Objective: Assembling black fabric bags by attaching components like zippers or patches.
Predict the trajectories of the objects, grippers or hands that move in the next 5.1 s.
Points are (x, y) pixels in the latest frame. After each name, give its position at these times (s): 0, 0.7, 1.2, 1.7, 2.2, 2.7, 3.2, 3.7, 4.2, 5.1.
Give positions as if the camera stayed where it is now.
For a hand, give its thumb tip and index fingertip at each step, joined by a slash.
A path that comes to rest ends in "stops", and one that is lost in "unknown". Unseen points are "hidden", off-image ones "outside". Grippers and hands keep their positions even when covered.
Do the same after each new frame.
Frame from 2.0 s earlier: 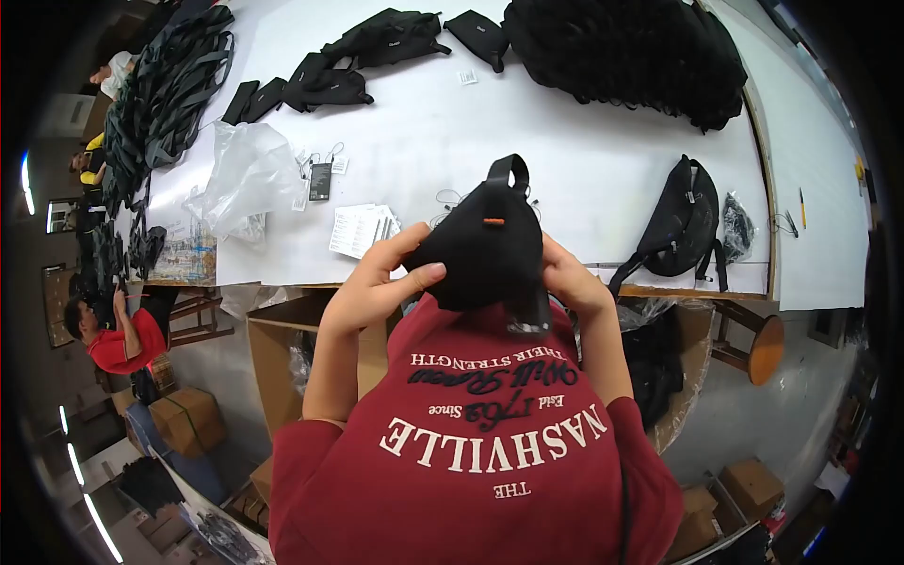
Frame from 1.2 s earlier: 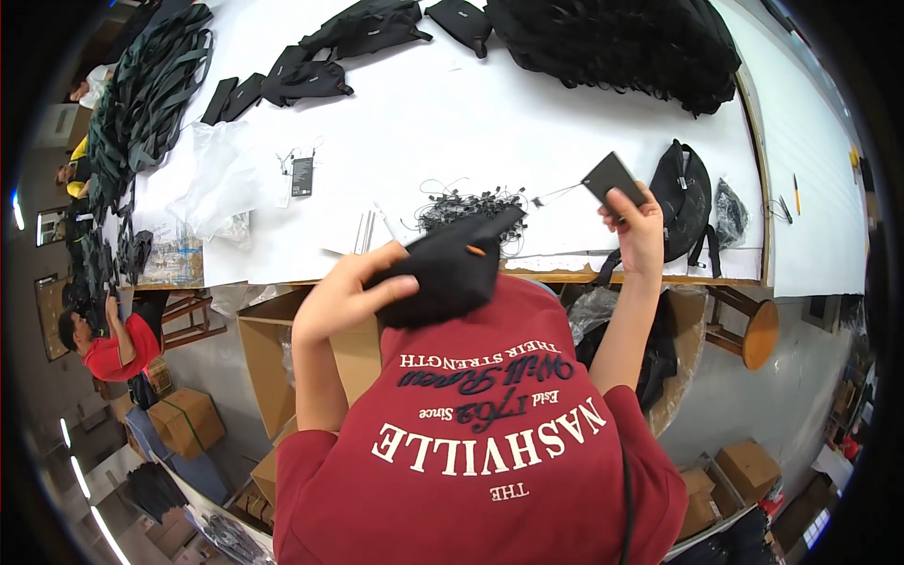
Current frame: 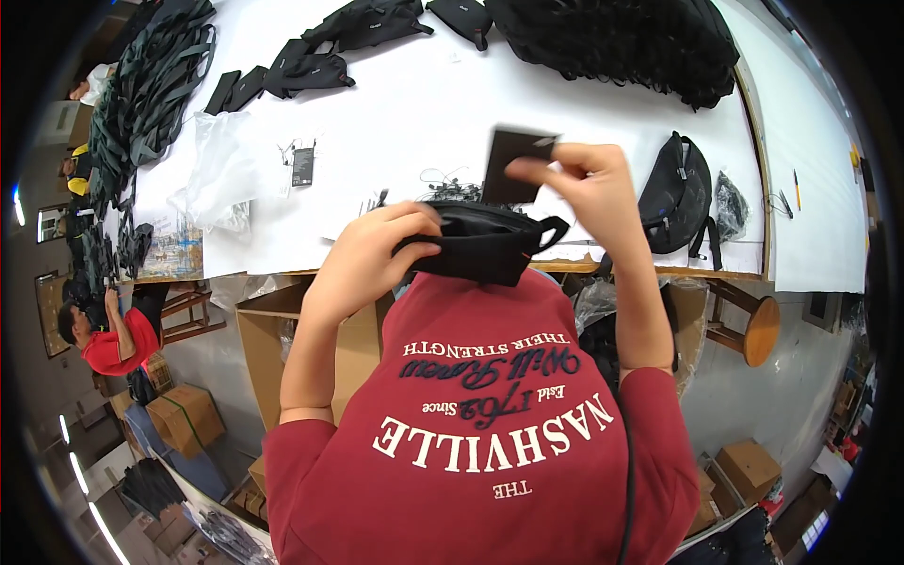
black zippered pouch: (477, 244) (477, 242) (483, 229) (483, 195) (421, 161) (480, 212) (464, 216) (451, 202) (411, 174) (473, 228)
small white sachet: (322, 155) (316, 149) (313, 147) (474, 172) hidden hidden hidden hidden hidden hidden
left hand: (430, 251)/(429, 237) (343, 160)/(338, 147) (326, 150)/(314, 146) (452, 178)/(456, 156) (397, 159)/(404, 140) (479, 215)/(482, 183) (461, 166)/(458, 134) (432, 141)/(442, 133) (387, 116)/(402, 109) (411, 230)/(407, 211)
right hand: (520, 173)/(524, 169) (509, 268)/(526, 255) (514, 265)/(530, 256) (506, 229)/(511, 218) (524, 182)/(519, 180) (504, 173)/(503, 164) (499, 176)/(512, 157) (487, 190)/(490, 182) (472, 260)/(469, 242) (531, 218)/(531, 199)

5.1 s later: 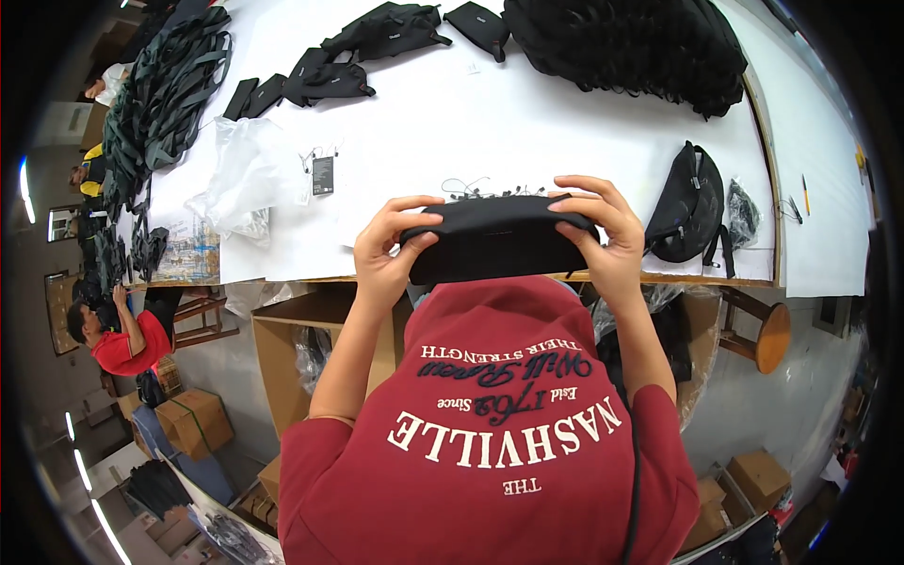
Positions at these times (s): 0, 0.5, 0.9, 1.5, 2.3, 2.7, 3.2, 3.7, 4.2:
black zippered pouch: (497, 237) (504, 349) (503, 362) (542, 128) (537, 133) stops
black hang tag: hidden hidden hidden hidden hidden hidden (351, 210) (478, 239) hidden
black tag string: hidden hidden hidden hidden (543, 224) (593, 218) (601, 216) (525, 236) hidden
left hand: (438, 238)/(434, 219) (416, 362)/(432, 319) (437, 355)/(416, 344) (466, 226)/(455, 207) (377, 217)/(347, 206) (380, 229)/(343, 210) (373, 212)/(339, 192) (480, 245)/(478, 229) (478, 247)/(480, 236)
right hand: (555, 227)/(555, 209) (592, 376)/(594, 343) (587, 337)/(596, 331) (552, 154)/(559, 153) (544, 231)/(551, 227) (630, 228)/(634, 219) (565, 238)/(570, 231) (514, 237)/(520, 228) (509, 237)/(514, 230)

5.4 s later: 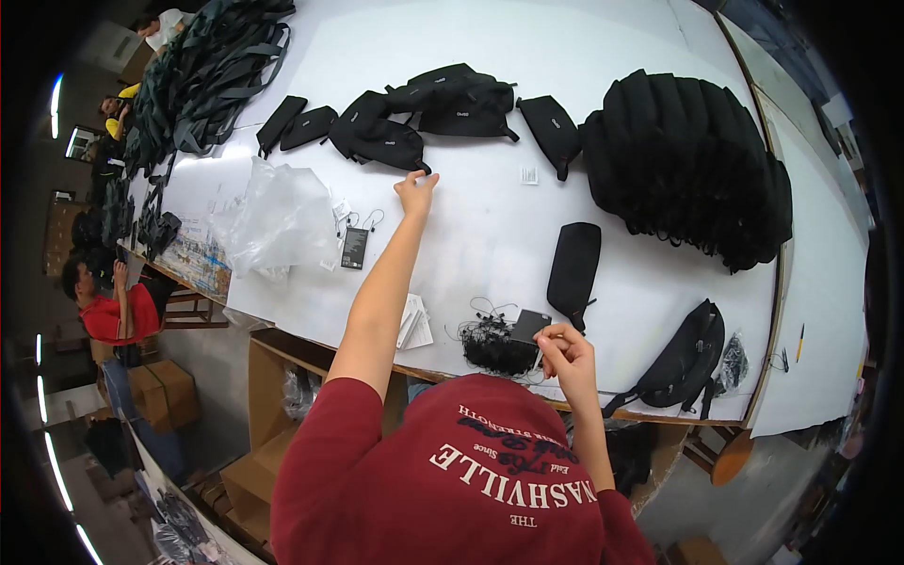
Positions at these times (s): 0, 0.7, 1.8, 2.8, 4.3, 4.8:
black zippered pouch: (386, 144) (507, 284) (515, 363) (514, 362) (510, 368) (514, 386)
black hang tag: (530, 329) (518, 336) (509, 414) hidden hidden hidden
black tag string: (540, 353) (523, 323) (525, 396) (528, 398) hidden hidden
left hand: (437, 177)/(421, 174) (507, 321)/(516, 313) (510, 391)/(511, 385) (520, 397)/(520, 395) (534, 449)/(537, 439) (492, 408)/(509, 404)
right hand: (541, 338)/(538, 340) (531, 333)/(533, 330) (537, 399)/(534, 391) (535, 397)/(537, 388) (520, 376)/(533, 366) (550, 416)/(549, 409)

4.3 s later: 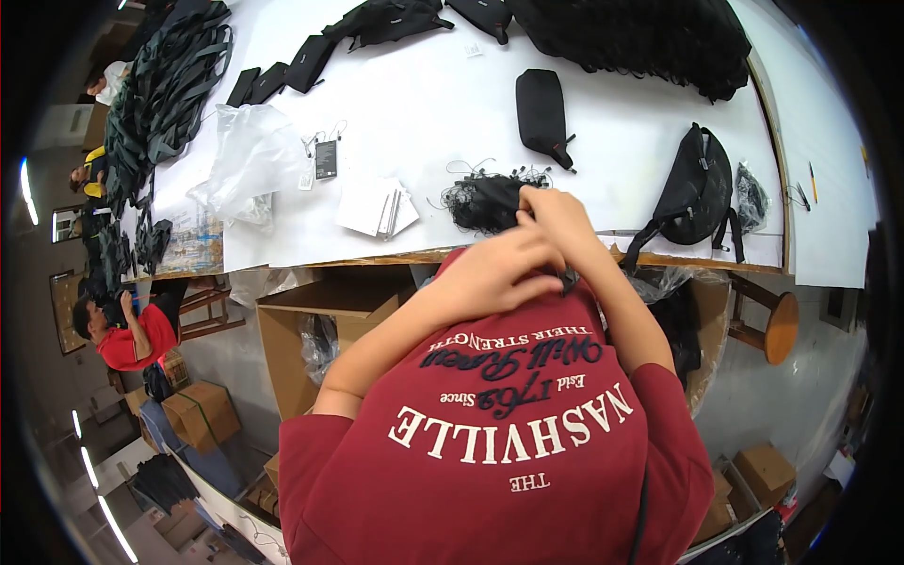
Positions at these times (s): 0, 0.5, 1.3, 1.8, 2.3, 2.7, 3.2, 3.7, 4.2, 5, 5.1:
black zippered pouch: (497, 205) (505, 216) (486, 234) (493, 237) (456, 237) (423, 227) (480, 243) (475, 231) (506, 217) (529, 178) (543, 161)
black hang tag: hidden hidden hidden hidden (540, 252) (576, 212) (576, 119) (560, 107) hidden hidden hidden
left hand: (549, 280)/(548, 266) (487, 247)/(502, 231) (467, 258)/(477, 243) (465, 277)/(480, 259) (442, 242)/(439, 224) (416, 220)/(410, 223) (475, 253)/(465, 254) (468, 237)/(455, 227) (490, 225)/(494, 211) (476, 81)/(473, 67) (477, 82)/(477, 66)
right hand: (516, 223)/(528, 212) (550, 223)/(548, 219) (535, 258)/(531, 245) (537, 225)/(534, 212) (522, 279)/(515, 245) (569, 226)/(570, 204) (583, 108)/(574, 127) (565, 96)/(557, 105) (505, 206)/(531, 210) (558, 207)/(570, 201) (569, 189)/(581, 183)

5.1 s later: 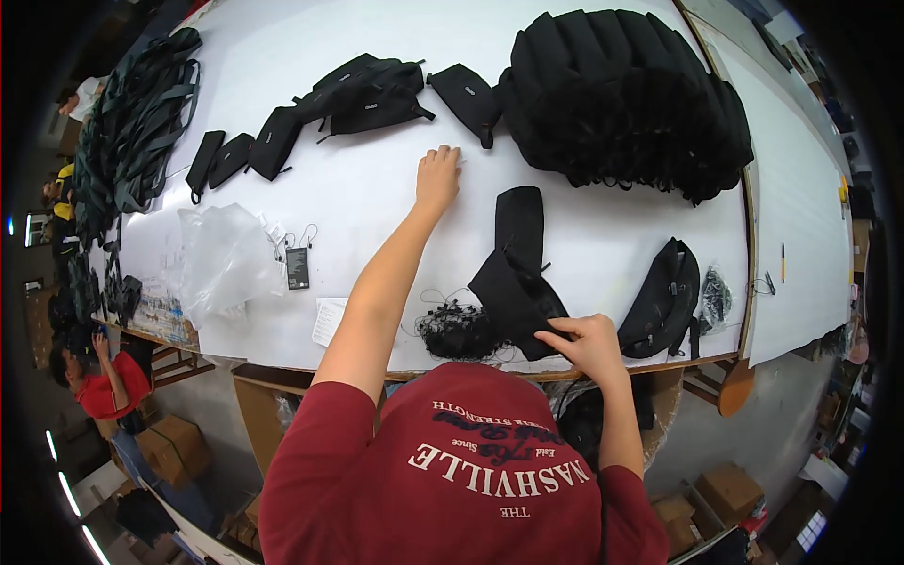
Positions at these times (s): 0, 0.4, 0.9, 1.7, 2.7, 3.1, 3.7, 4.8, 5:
black zippered pouch: (517, 302) (533, 262) (440, 307) (494, 379) (467, 383) (468, 387) (429, 363) (462, 344) (455, 374)
small white sachet: (456, 155) (519, 203) hidden hidden hidden hidden hidden hidden hidden
left hand: (453, 173)/(454, 154) (499, 208)/(500, 194) (440, 325)/(451, 274) (496, 376)/(501, 337) (465, 321)/(484, 307) (463, 322)/(483, 308) (407, 286)/(427, 281) (403, 332)/(395, 303) (418, 369)/(399, 328)
right hand: (539, 337)/(552, 325) (553, 298)/(559, 287) (502, 362)/(503, 340) (539, 330)/(532, 312) (499, 351)/(510, 348) (496, 375)/(505, 371) (459, 425)/(463, 421) (488, 381)/(492, 358) (492, 383)/(500, 336)

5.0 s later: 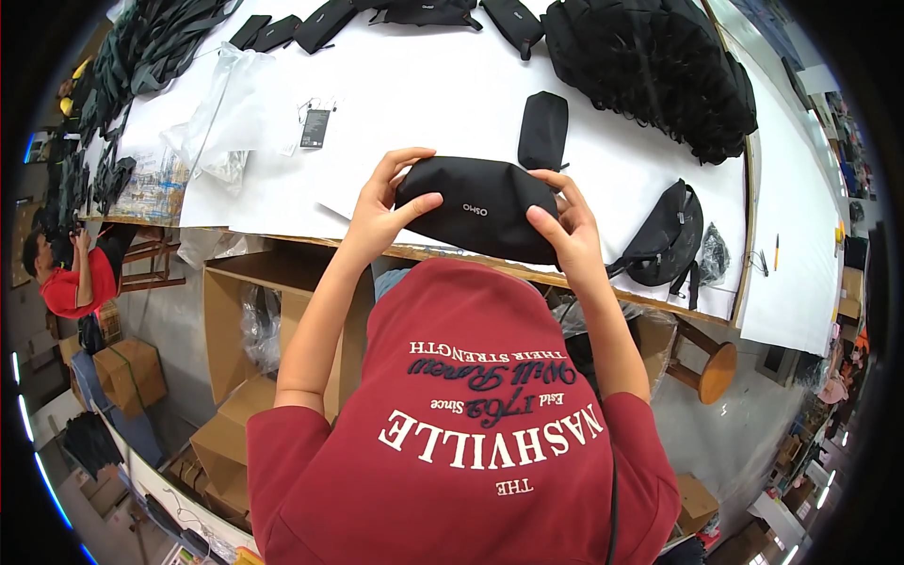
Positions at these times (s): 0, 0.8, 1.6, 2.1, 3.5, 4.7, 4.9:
black zippered pouch: (477, 209) (475, 290) (482, 303) (550, 134) stops
black hang tag: hidden hidden hidden hidden (359, 221) (422, 255) (416, 261)
black tag string: hidden hidden hidden hidden (454, 173) (459, 232) (454, 231)
left hand: (439, 196)/(428, 152) (408, 335)/(427, 292) (411, 279)/(403, 273) (363, 196)/(310, 168) (364, 218)/(338, 207) (429, 254)/(420, 240) (428, 254)/(428, 238)
right hand: (521, 214)/(533, 174) (534, 335)/(534, 309) (549, 294)/(557, 291) (562, 149)/(571, 155) (468, 168)/(471, 168) (460, 248)/(460, 202) (458, 244)/(461, 200)

